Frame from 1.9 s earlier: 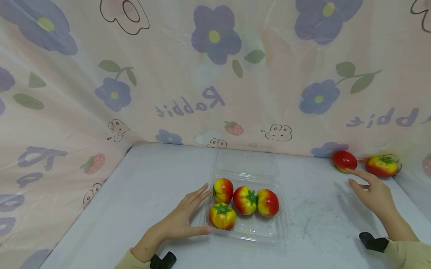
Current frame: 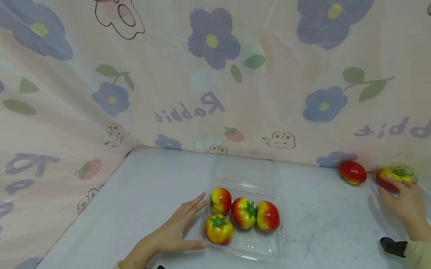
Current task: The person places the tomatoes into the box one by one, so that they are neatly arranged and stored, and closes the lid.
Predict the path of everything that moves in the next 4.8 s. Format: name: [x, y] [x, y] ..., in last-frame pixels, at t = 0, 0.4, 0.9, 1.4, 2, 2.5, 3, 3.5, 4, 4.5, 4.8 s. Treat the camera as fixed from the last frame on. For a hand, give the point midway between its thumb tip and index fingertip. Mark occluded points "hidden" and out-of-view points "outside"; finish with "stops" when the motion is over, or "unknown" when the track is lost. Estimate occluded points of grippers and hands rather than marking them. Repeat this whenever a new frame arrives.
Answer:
red and yellow tomato: [394, 179] [394, 179] [393, 178] [392, 178] [388, 178] [389, 184] [390, 190] [391, 196] [389, 201] [388, 206] [384, 206]
right hand: [393, 185] [395, 183] [391, 179] [388, 178] [387, 178] [389, 183] [391, 190] [393, 196] [391, 202] [390, 208] [386, 210]

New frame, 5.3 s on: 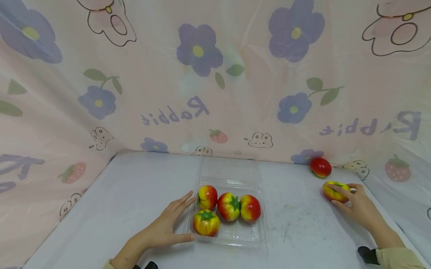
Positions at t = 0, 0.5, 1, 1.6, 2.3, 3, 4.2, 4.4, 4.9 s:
red and yellow tomato: [337, 192] [326, 192] [318, 191] [305, 189] [291, 189] [278, 192] [258, 202] [253, 206] [244, 215]
right hand: [339, 198] [327, 199] [317, 198] [306, 197] [293, 197] [281, 202] [261, 212] [256, 215] [245, 226]

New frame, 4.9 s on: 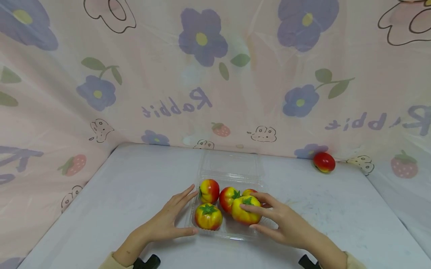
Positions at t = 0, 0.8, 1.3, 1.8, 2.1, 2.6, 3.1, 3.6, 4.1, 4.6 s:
red and yellow tomato: [246, 210] [238, 218] [237, 219] [238, 220] stops
right hand: [248, 220] [239, 225] [233, 224] [238, 223] [245, 220] [260, 210] [269, 203] [281, 196] [293, 189] [299, 182]

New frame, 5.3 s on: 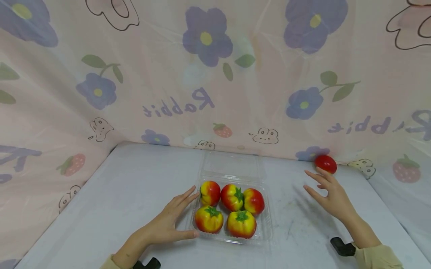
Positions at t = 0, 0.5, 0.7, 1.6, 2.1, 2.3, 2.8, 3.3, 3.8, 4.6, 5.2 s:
mostly red tomato: [326, 165] [326, 165] [326, 165] [326, 165] [326, 164] [326, 165] [326, 164] [326, 164] [327, 166] [325, 170] [321, 173]
right hand: [310, 182] [314, 178] [316, 178] [323, 171] [324, 168] [324, 168] [323, 166] [325, 166] [328, 168] [325, 175] [323, 179]

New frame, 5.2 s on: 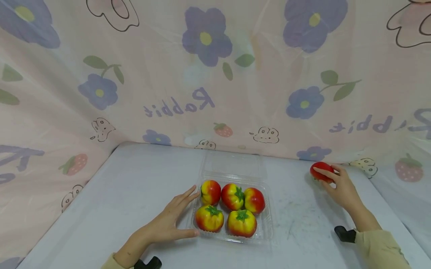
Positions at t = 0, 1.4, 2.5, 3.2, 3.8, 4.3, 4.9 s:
mostly red tomato: [322, 173] [315, 180] [299, 186] [289, 190] [281, 196] [275, 201] [267, 212]
right hand: [324, 178] [318, 189] [302, 197] [293, 203] [285, 207] [279, 214] [268, 221]

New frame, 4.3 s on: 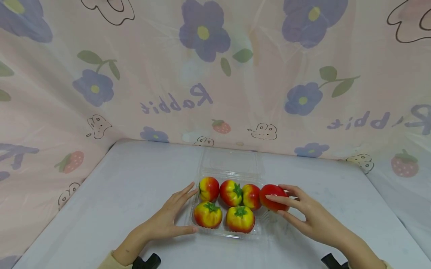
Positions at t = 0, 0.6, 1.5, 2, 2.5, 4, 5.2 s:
mostly red tomato: [273, 197] [266, 208] [261, 214] [260, 216] [251, 221] stops
right hand: [277, 209] [266, 217] [258, 213] [255, 213] [247, 221] [249, 208] [256, 203]

